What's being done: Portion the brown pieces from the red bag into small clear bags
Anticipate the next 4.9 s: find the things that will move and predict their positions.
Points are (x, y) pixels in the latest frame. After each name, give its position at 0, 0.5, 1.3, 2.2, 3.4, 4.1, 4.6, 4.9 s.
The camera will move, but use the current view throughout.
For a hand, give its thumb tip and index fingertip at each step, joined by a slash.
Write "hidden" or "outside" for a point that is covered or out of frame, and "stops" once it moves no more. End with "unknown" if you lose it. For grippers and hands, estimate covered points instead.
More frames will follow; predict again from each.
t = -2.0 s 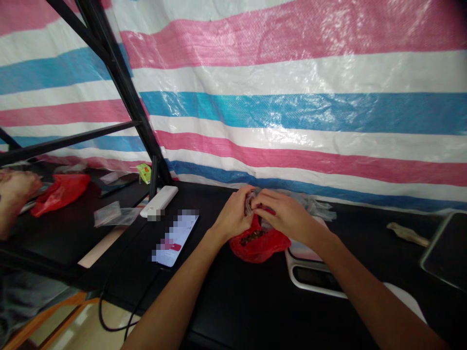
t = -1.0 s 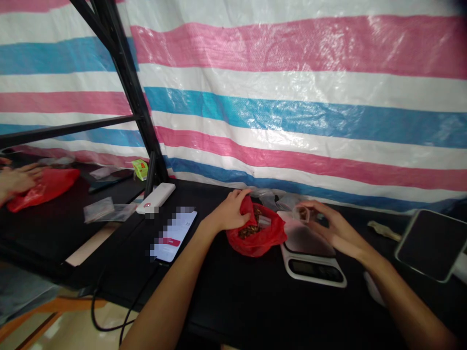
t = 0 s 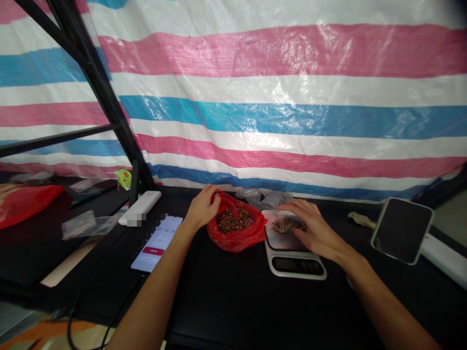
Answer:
red plastic bag of brown pieces: (236, 225) (236, 225) (231, 230) (231, 230) (222, 237) stops
small clear zip bag: (283, 223) (284, 223) (245, 217) (287, 225) (287, 225) (258, 215) (245, 222) (269, 217)
left hand: (217, 195)/(223, 192) (219, 191)/(224, 197) (218, 199)/(223, 194) (220, 202)/(222, 200) stops
right hand: (298, 229)/(276, 210) (286, 228)/(273, 212) (246, 218)/(228, 202) (302, 218)/(288, 197) (300, 207)/(290, 201) (255, 221)/(247, 205) (247, 223)/(232, 205) (265, 223)/(259, 203)

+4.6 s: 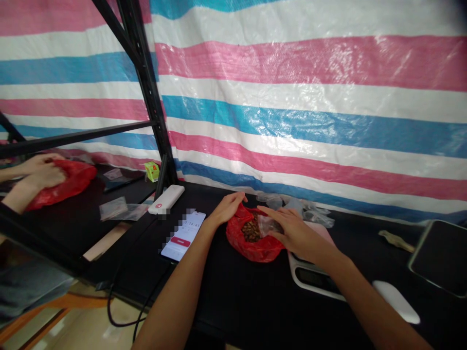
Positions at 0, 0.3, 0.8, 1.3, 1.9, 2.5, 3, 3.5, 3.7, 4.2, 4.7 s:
small clear zip bag: (270, 226) (296, 224) (312, 240) (312, 240) (307, 235) (260, 213) (249, 205) (246, 201) (257, 207) (259, 206) (264, 212)
small clear scoop cup: hidden hidden hidden hidden hidden hidden (264, 224) (270, 213) (272, 208) (279, 202) hidden
left hand: (243, 193)/(247, 203) (243, 193)/(247, 204) (250, 212)/(253, 209) (252, 212)/(255, 213) (242, 189)/(245, 194) (269, 214)/(270, 200) (256, 197)/(254, 196) (254, 200)/(252, 193) (266, 214)/(266, 205) (271, 212)/(269, 207) (271, 201)/(271, 197)
right hand: (272, 227)/(258, 207) (291, 229)/(285, 208) (321, 220)/(315, 211) (322, 224)/(312, 219) (302, 241)/(299, 218) (271, 212)/(272, 197) (271, 234)/(261, 226) unknown

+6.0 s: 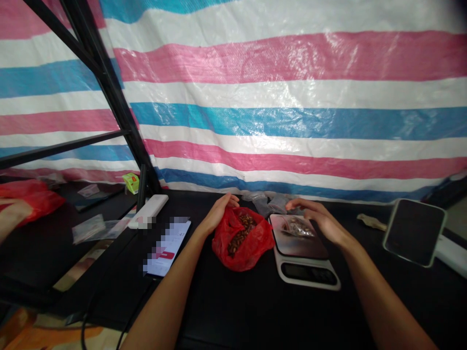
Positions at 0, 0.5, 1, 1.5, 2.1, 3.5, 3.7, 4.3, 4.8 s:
small clear zip bag: (297, 227) (297, 227) (276, 213) (261, 219) (294, 223) (285, 212) (269, 214) (274, 210) (293, 225)
right hand: (305, 216)/(289, 210) (305, 228)/(285, 212) (272, 219)/(264, 208) (259, 220)/(250, 207) (304, 219)/(287, 209) (279, 218)/(273, 210) (266, 214)/(258, 205) (270, 213)/(264, 198) (304, 211)/(287, 203)

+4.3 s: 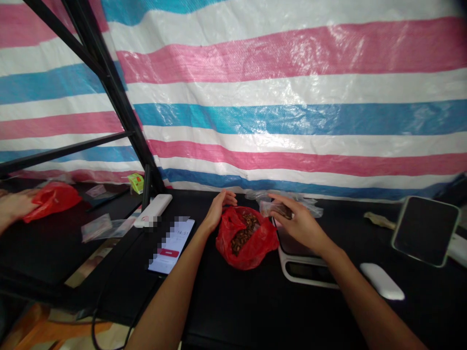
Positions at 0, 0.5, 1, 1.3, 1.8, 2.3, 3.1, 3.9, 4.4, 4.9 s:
red plastic bag of brown pieces: (245, 237) (245, 237) (245, 237) (245, 237) (249, 245) (252, 248) stops
small clear zip bag: (278, 209) (298, 224) (298, 224) (298, 224) (293, 218) (262, 209) (262, 212) (265, 214) (228, 200) (233, 202)
left hand: (226, 188)/(235, 197) (227, 188)/(235, 197) (231, 190)/(238, 199) (236, 195)/(241, 199) (249, 212)/(253, 210) (264, 212)/(261, 209) (266, 209)/(261, 208) (265, 209)/(264, 209) (223, 193)/(225, 195) (229, 192)/(232, 190)
right hand: (274, 212)/(268, 197) (309, 210)/(291, 201) (306, 217)/(291, 208) (305, 217)/(290, 208) (289, 221)/(282, 210) (262, 214)/(264, 195) (269, 206)/(269, 209) (268, 207)/(268, 212) (284, 198)/(290, 185) (285, 202)/(278, 198)

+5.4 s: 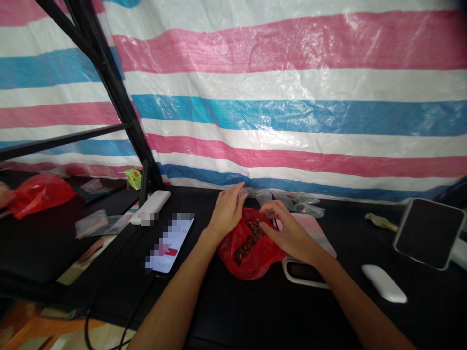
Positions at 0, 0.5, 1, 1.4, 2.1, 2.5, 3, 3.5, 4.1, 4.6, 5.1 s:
small clear scoop cup: hidden (259, 235) (249, 238) (248, 238) (269, 209) (268, 211) (266, 208) (258, 227) (248, 235) (253, 233) (248, 238)
small clear zip bag: hidden hidden (229, 253) (222, 252) (256, 219) (255, 217) (245, 217) (206, 202) (225, 214) (225, 211) (225, 210)
left hand: (244, 198)/(246, 184) (238, 230)/(228, 218) (239, 249)/(230, 235) (234, 247)/(225, 239) (261, 225)/(255, 209) (260, 225)/(251, 211) (252, 220)/(243, 206) (218, 202)/(203, 195) (233, 225)/(224, 211) (237, 219)/(227, 209) (234, 212)/(226, 206)
right hand: (263, 221)/(257, 212) (266, 241)/(253, 234) (254, 242)/(244, 237) (251, 243)/(241, 237) (273, 220)/(254, 208) (272, 222)/(253, 206) (269, 216)/(263, 205) (266, 231)/(253, 227) (251, 241)/(244, 231) (258, 239)/(248, 231) (252, 243)/(240, 236)

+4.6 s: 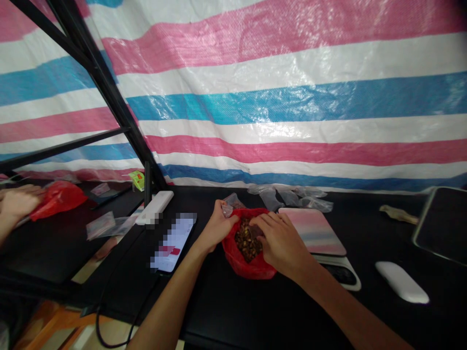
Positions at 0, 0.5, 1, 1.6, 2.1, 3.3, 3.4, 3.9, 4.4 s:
small clear scoop cup: (256, 230) (251, 236) (255, 213) (249, 218) (254, 218) (253, 225) (254, 225) (254, 224) (259, 220)
small clear zip bag: (227, 209) (227, 208) (240, 214) (243, 222) (245, 217) (235, 212) (235, 211) (230, 207) (228, 204)
left hand: (239, 217)/(229, 207) (236, 210)/(227, 204) (236, 219)/(244, 201) (257, 227)/(255, 211) (253, 226)/(250, 210) (242, 222)/(244, 213) (243, 221)/(245, 213) (241, 218)/(242, 212) (239, 208)/(233, 206)
right hand: (261, 237)/(250, 228) (255, 241)/(242, 234) (261, 221)/(255, 208) (259, 226)/(243, 211) (253, 225)/(250, 214) (258, 230)/(251, 222) (257, 231)/(252, 222) (255, 229)/(252, 221) (260, 225)/(256, 215)

